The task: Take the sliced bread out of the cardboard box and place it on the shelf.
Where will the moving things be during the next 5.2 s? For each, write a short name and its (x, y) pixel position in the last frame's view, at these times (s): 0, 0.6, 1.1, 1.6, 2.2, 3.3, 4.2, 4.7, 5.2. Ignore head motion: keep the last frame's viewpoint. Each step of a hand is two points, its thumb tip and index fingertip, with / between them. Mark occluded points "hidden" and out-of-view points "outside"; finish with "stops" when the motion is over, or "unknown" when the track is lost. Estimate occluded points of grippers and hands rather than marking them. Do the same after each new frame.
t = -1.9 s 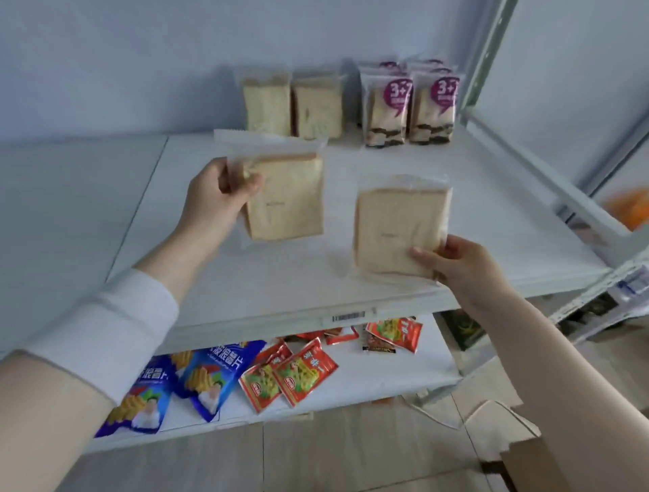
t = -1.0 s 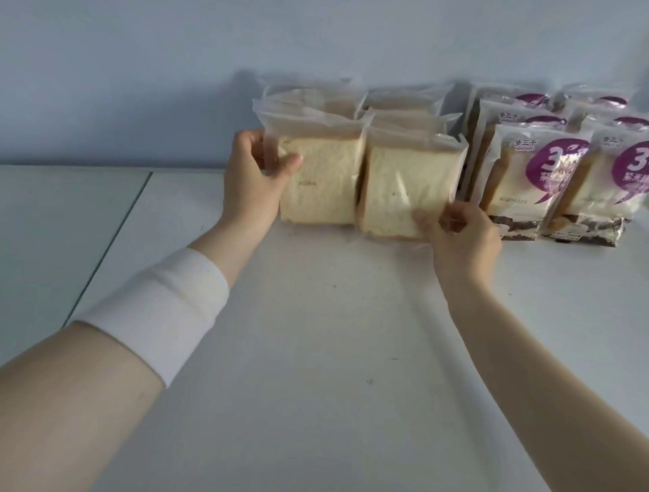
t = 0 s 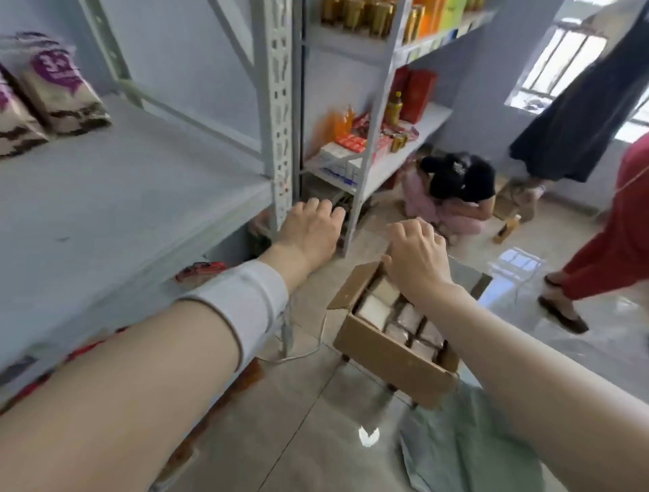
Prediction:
bagged white sliced bread: (385, 291) (385, 291) (393, 293) (398, 300) (404, 285) outside outside stops
bagged white sliced bread: (373, 311) (373, 311) (379, 313) (392, 318) (416, 320) (34, 186) outside stops
left hand: (332, 230)/(332, 215) (403, 281)/(401, 275) (392, 289)/(386, 274) (397, 288)/(385, 284) (402, 281)/(396, 275) outside outside (183, 181)/(195, 161) (407, 283)/(408, 274)
right hand: (390, 251)/(393, 228) (452, 318)/(454, 313) (376, 317)/(388, 326) (387, 326)/(391, 335) (415, 334)/(419, 335) (70, 221)/(100, 214) outside (246, 210)/(253, 177) (478, 315)/(482, 304)

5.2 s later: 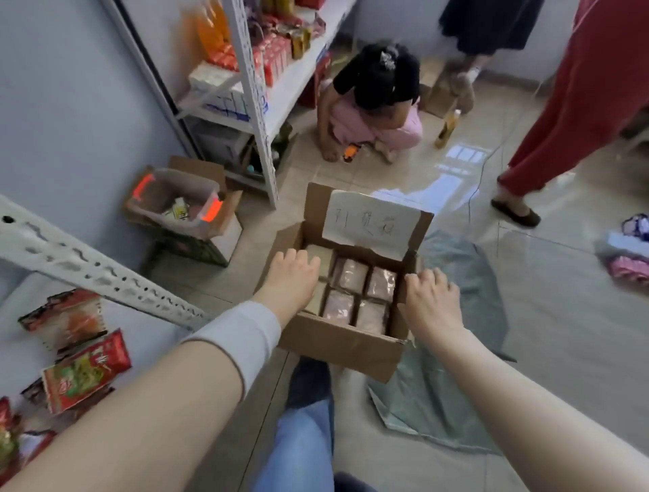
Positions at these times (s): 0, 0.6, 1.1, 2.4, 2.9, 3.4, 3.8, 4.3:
left hand: (308, 281)/(310, 264) (323, 256)/(307, 245) (328, 260)/(313, 252) unknown
right hand: (408, 299)/(411, 280) (313, 293)/(327, 295) (325, 304)/(332, 311) unknown

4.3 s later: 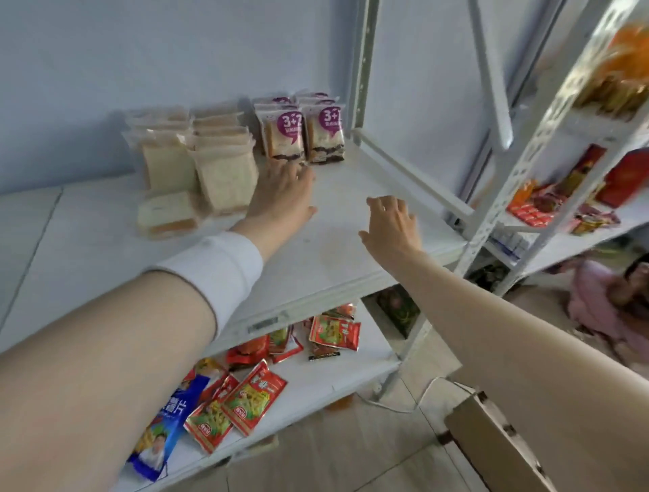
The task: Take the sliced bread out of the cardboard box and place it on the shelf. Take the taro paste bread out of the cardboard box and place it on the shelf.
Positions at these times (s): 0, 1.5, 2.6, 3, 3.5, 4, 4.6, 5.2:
bagged purple taro bread: hidden (552, 448) (484, 349) (120, 292) (26, 186) (49, 165) stops
bagged purple taro bread: hidden outside (578, 384) (251, 268) (91, 166) (104, 156) stops
left hand: (314, 204)/(306, 171) (563, 444)/(545, 420) (491, 344)/(471, 319) (105, 283)/(78, 261) (6, 176)/outside (37, 154)/(21, 153) (22, 155)/outside (309, 254)/(321, 222)
right hand: (362, 226)/(371, 192) outside (586, 414)/(584, 409) (257, 300)/(270, 289) (96, 183)/(118, 175) (114, 168)/(120, 163) (93, 175)/(115, 150) (357, 302)/(375, 271)

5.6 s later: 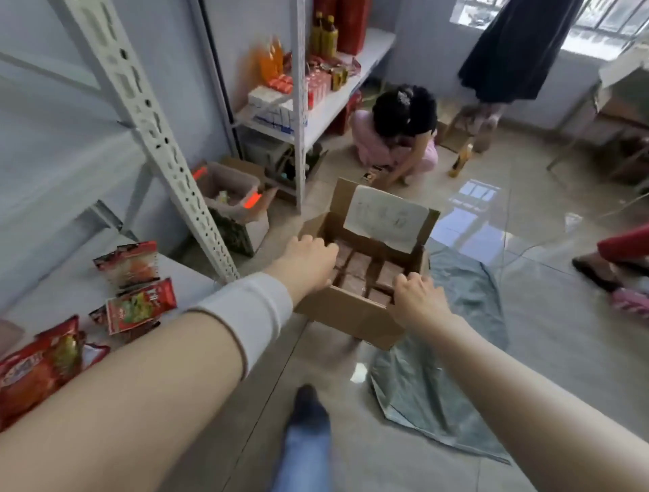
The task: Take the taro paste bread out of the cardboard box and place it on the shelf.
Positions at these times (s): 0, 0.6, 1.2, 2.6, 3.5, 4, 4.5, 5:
bagged purple taro bread: (358, 265) (358, 265) (361, 268) (367, 252) outside hidden outside outside
bagged purple taro bread: (388, 275) (388, 275) (387, 274) (386, 277) (30, 284) hidden outside outside
left hand: (331, 277)/(326, 253) (369, 263)/(361, 255) (362, 261)/(363, 252) (367, 251)/(363, 240) unknown
right hand: (393, 297)/(395, 286) (388, 278)/(405, 283) (376, 282)/(398, 291) (384, 286)/(385, 294) (66, 319)/(77, 320) outside outside outside

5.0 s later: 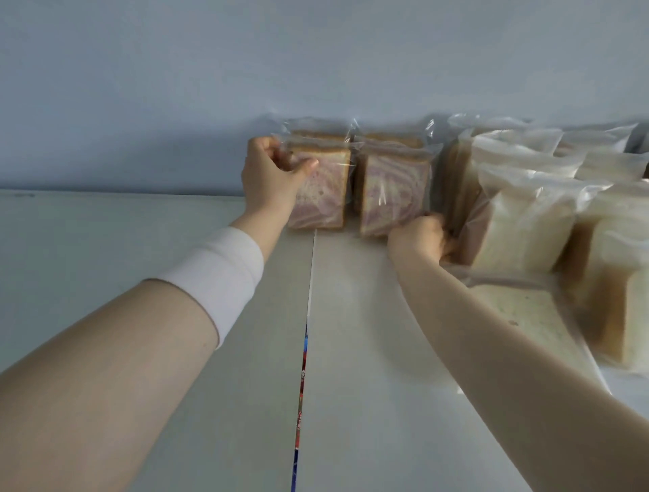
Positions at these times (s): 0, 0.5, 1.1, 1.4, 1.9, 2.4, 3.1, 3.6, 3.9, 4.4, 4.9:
bagged purple taro bread: (318, 190) (312, 168) stops
bagged purple taro bread: (392, 194) (388, 172) stops
bagged purple taro bread: outside outside outside outside outside outside outside hidden outside (316, 218) (317, 210)
bagged purple taro bread: outside outside outside outside outside outside hidden hidden (567, 449) (396, 213) (397, 212)
left hand: (313, 158)/(276, 141) (420, 329)/(445, 280) unknown
right hand: (401, 226)/(431, 217) (581, 415)/(598, 342) unknown

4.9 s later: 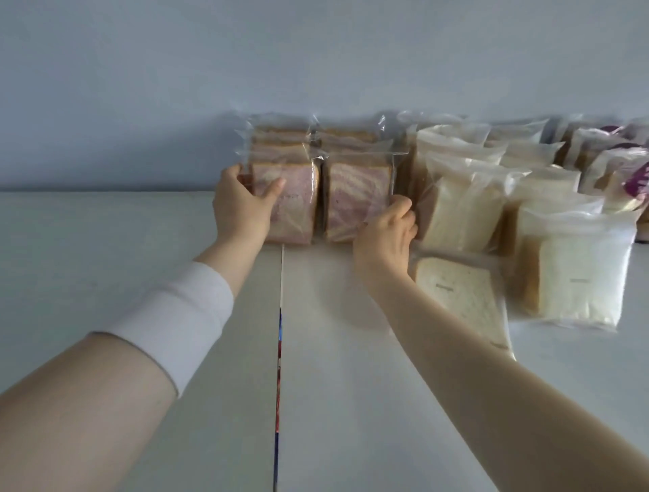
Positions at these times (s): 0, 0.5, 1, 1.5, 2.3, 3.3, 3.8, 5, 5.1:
bagged purple taro bread: (285, 201) (280, 184) stops
bagged purple taro bread: (358, 200) (353, 183) stops
bagged purple taro bread: outside outside outside outside outside outside hidden (289, 234) (289, 232)
bagged purple taro bread: outside outside outside outside outside outside outside (362, 223) (362, 225)
left hand: (280, 176)/(242, 165) (465, 305)/(489, 263) outside outside outside outside unknown
right hand: (388, 225)/(393, 201) (569, 379)/(591, 319) unknown

